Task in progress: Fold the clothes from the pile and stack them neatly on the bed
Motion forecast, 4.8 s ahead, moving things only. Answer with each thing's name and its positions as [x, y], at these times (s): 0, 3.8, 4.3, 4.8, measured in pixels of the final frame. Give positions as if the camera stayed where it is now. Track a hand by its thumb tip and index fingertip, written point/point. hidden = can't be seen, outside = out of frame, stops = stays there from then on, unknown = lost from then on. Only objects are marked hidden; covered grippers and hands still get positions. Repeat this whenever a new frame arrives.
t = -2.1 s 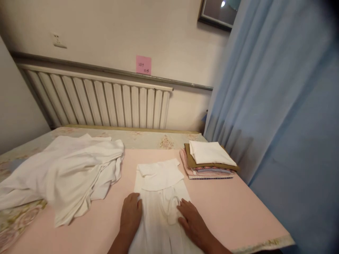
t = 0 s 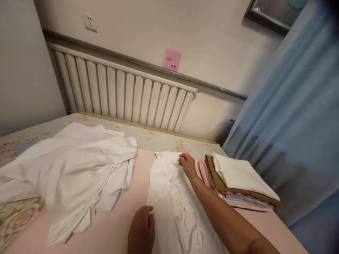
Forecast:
white garment with ties: [176, 210] [177, 202] stops
right hand: [181, 157]/[178, 157] [190, 163]/[191, 162] [188, 162]/[188, 160] [187, 158]/[190, 155]

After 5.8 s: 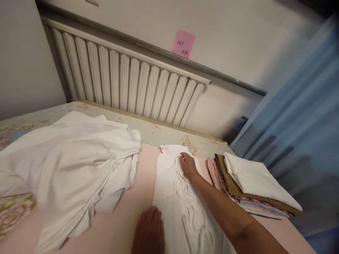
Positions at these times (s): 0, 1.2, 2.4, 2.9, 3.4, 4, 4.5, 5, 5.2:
white garment with ties: [183, 205] [189, 238] [189, 238] [189, 238] [189, 238] [189, 238] [191, 238] [194, 242] [193, 241]
left hand: [157, 220]/[162, 215] [165, 240]/[167, 220] outside/[161, 245] outside/[161, 245] outside/[162, 245] outside/[162, 245] outside outside outside
right hand: [182, 158]/[180, 154] outside/[227, 237] outside/[229, 240] outside/[231, 241] outside outside outside outside outside

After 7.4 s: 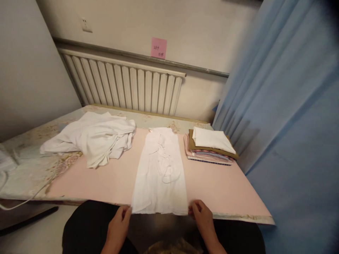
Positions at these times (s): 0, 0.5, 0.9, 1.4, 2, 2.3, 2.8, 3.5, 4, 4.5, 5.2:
left hand: [131, 207]/[132, 210] [138, 203]/[135, 207] [134, 207]/[132, 214] [154, 216]/[161, 200] [156, 209]/[159, 212] [157, 207]/[160, 208] [160, 210]/[162, 213] [161, 188]/[165, 178] [162, 189]/[164, 177] [161, 188]/[164, 178] [133, 189]/[133, 183]
right hand: [193, 203]/[191, 207] [186, 203]/[187, 207] [190, 205]/[191, 209] [173, 200]/[166, 192] [170, 201]/[164, 196] [169, 202]/[162, 197] [171, 203]/[163, 194] [171, 204]/[159, 196] [176, 198]/[168, 191] [179, 193]/[172, 187] [194, 190]/[191, 187]

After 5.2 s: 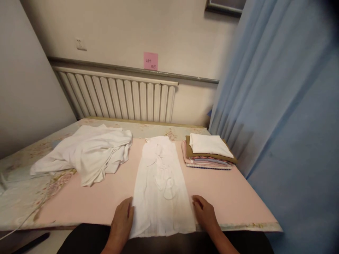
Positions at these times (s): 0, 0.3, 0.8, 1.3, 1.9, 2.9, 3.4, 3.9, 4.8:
white garment with ties: [162, 186] [161, 186] [161, 187] [161, 186] [164, 197] [161, 175] [162, 179] stops
left hand: [131, 206]/[132, 199] [132, 213]/[133, 208] [127, 226]/[133, 214] [122, 225]/[142, 208] [132, 247]/[141, 228] [138, 188]/[137, 187] [136, 195]/[136, 187] [161, 197]/[163, 187] [155, 197]/[156, 186]
right hand: [196, 201]/[193, 198] [194, 207]/[191, 206] [194, 210]/[187, 206] [189, 213]/[180, 206] [198, 236]/[191, 222] [184, 180]/[185, 185] [190, 190]/[189, 193] [170, 199]/[166, 190] [174, 203]/[174, 190]

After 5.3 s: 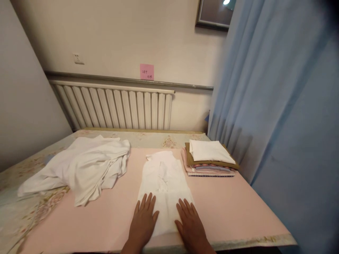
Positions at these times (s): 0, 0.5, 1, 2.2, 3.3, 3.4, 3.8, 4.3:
left hand: [156, 211]/[156, 197] [150, 199]/[151, 187] [149, 200]/[150, 188] [150, 203]/[151, 188] [149, 199]/[150, 188] stops
right hand: [180, 220]/[176, 205] [179, 212]/[176, 201] [150, 152]/[147, 154] [144, 157]/[148, 157] [147, 174]/[146, 167] [147, 176]/[146, 168] [147, 175]/[146, 167] [147, 173]/[146, 167]

